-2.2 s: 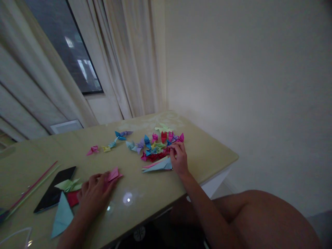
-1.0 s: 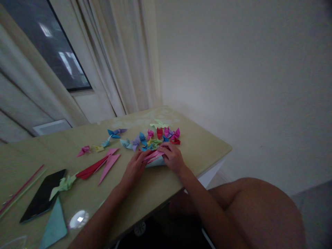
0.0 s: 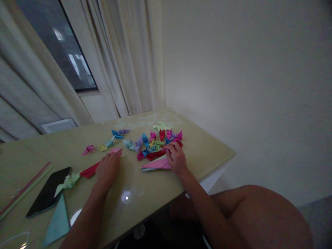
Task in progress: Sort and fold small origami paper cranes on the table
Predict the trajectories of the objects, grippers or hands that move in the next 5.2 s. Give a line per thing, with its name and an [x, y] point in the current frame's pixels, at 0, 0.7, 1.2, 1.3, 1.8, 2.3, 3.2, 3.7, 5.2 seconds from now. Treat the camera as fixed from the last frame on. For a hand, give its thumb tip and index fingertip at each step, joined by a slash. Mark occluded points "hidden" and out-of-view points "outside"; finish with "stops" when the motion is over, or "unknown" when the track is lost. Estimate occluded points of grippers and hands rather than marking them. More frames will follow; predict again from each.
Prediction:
pink folded paper: [119, 155] [160, 160] [161, 164] stops
red folded paper: [91, 170] [91, 170] [91, 170] [91, 170] [127, 160] [159, 151] [161, 155] [161, 159] [165, 167]
pink folded paper: [115, 151] [115, 151] [115, 151] [115, 151] [115, 151] [115, 151] [115, 151] [115, 151] [162, 159]
left hand: [117, 155]/[116, 158] [149, 163]/[154, 156] [139, 154]/[141, 150] [121, 152]/[120, 149] [108, 147]/[108, 148] [148, 162]/[150, 160] [151, 161]/[153, 156] [151, 162]/[153, 158] [154, 164]/[155, 158]
right hand: [168, 150]/[163, 149] [166, 151]/[168, 158] [167, 149]/[170, 158] [167, 149]/[170, 157] [167, 149]/[171, 158] [170, 147]/[168, 141] [166, 150]/[164, 146] [163, 151]/[164, 147] [166, 150]/[165, 149]

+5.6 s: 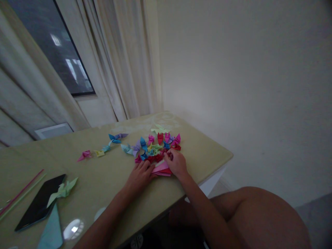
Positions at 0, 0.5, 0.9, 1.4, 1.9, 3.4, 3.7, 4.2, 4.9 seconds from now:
red folded paper: [164, 172] [164, 172] [163, 168] [148, 153] [154, 163] hidden hidden hidden hidden
pink folded paper: [161, 167] [162, 164] [159, 165] hidden hidden hidden [158, 167] [156, 173] [156, 173]
stack of folded papers: [162, 170] [161, 168] [158, 168] [148, 157] [155, 166] [155, 170] [158, 169] [156, 174] [156, 174]
light blue folded paper: [51, 231] [51, 231] [51, 231] [51, 231] [51, 231] [51, 231] [51, 231] [51, 231] [119, 181]
left hand: [155, 173]/[155, 166] [149, 170]/[153, 167] [151, 172]/[153, 169] [151, 165]/[151, 155] [156, 172]/[156, 169] [150, 174]/[154, 170] [155, 176]/[154, 168] [128, 165]/[124, 163] [118, 176]/[118, 175]
right hand: [165, 153]/[166, 156] [169, 148]/[168, 155] [170, 148]/[168, 154] [172, 149]/[168, 147] [156, 180]/[155, 150] [157, 165]/[159, 165] [167, 154]/[165, 159] [165, 154]/[164, 160] [164, 159]/[161, 161]

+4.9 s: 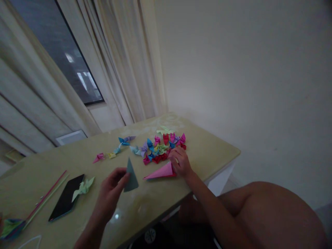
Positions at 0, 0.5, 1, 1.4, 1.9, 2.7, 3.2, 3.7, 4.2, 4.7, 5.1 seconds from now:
light blue folded paper: [131, 178] [164, 156] [167, 158] [166, 162] [166, 168] [166, 167] [165, 173] [161, 177] [168, 175] stops
light green paper crane: [84, 188] [84, 188] [84, 188] [84, 188] [84, 188] [84, 188] [76, 198] [112, 179] [129, 171] [156, 171] [156, 171]
left hand: [129, 174]/[129, 174] [154, 161]/[151, 159] [159, 165]/[157, 159] [158, 168]/[158, 165] [162, 172]/[160, 170] [162, 175]/[162, 167] [97, 173]/[96, 177] [109, 171]/[108, 169] [130, 166]/[126, 164] [161, 172]/[157, 160] [161, 170]/[156, 159]
right hand: [169, 157]/[168, 160] [166, 158]/[171, 164] [169, 155]/[174, 162] [166, 159]/[173, 165] [165, 164]/[172, 169] [162, 166]/[163, 163] [165, 160]/[166, 160] [156, 188]/[156, 170] [158, 171]/[160, 163] [159, 168]/[156, 162] [158, 170]/[157, 168]

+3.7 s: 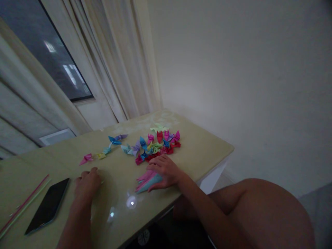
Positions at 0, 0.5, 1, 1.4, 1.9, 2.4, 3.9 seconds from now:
light green paper crane: [101, 182] [120, 173] [147, 172] [148, 172] [152, 166] [152, 167] [150, 163]
left hand: [99, 173]/[98, 170] [121, 166]/[118, 165] [154, 173]/[149, 160] [154, 171]/[149, 158] [149, 165]/[148, 167] [149, 164]/[148, 166] [143, 162]/[142, 163]
right hand: [149, 189]/[148, 170] [151, 172]/[153, 163] [151, 168]/[149, 162] [151, 170]/[150, 169] [154, 163]/[153, 161] [153, 163]/[153, 162] [156, 159]/[156, 161]

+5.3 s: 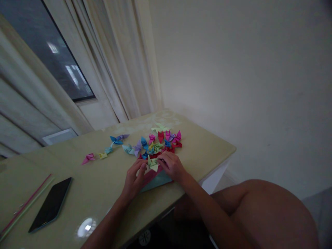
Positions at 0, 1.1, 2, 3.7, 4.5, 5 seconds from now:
light green paper crane: [153, 165] [152, 168] [127, 156] [136, 156] stops
purple paper crane: [123, 137] [123, 137] [123, 137] [125, 137] [134, 152] [151, 159]
blue paper crane: [116, 140] [116, 140] [116, 140] [111, 138] [102, 150] [102, 150]
left hand: [146, 164]/[150, 165] [149, 165]/[150, 165] [125, 158]/[123, 160] [123, 139]/[123, 137] [134, 152]/[136, 153] [147, 162]/[147, 157]

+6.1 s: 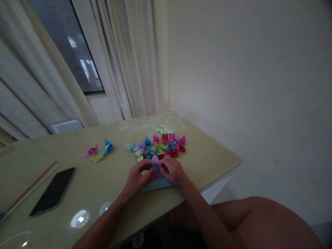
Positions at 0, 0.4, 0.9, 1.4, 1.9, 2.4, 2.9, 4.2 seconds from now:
purple paper crane: [155, 163] [155, 163] [156, 163] [159, 141] stops
small yellow paper crane: [97, 158] [97, 158] [97, 158] [104, 158] [109, 158] [154, 164] [153, 161] [159, 149]
blue paper crane: [108, 146] [108, 146] [108, 146] [108, 146] [108, 146] [108, 146] [108, 146] [120, 150]
light blue paper crane: [103, 152] [103, 152] [103, 152] [103, 152] [103, 152] [103, 152] [103, 152] [113, 151]
left hand: [156, 168]/[156, 165] [155, 168]/[156, 164] [154, 167]/[155, 167] [110, 153]/[109, 150] [117, 151]/[117, 153] [149, 163]/[151, 160] [147, 161]/[147, 160] [114, 152]/[113, 152]
right hand: [159, 165]/[158, 165] [159, 166]/[157, 166] [158, 166]/[157, 166] [164, 142]/[163, 143] [165, 148]/[163, 148] [151, 165]/[150, 163] [157, 159]/[157, 161] [165, 151]/[166, 153]

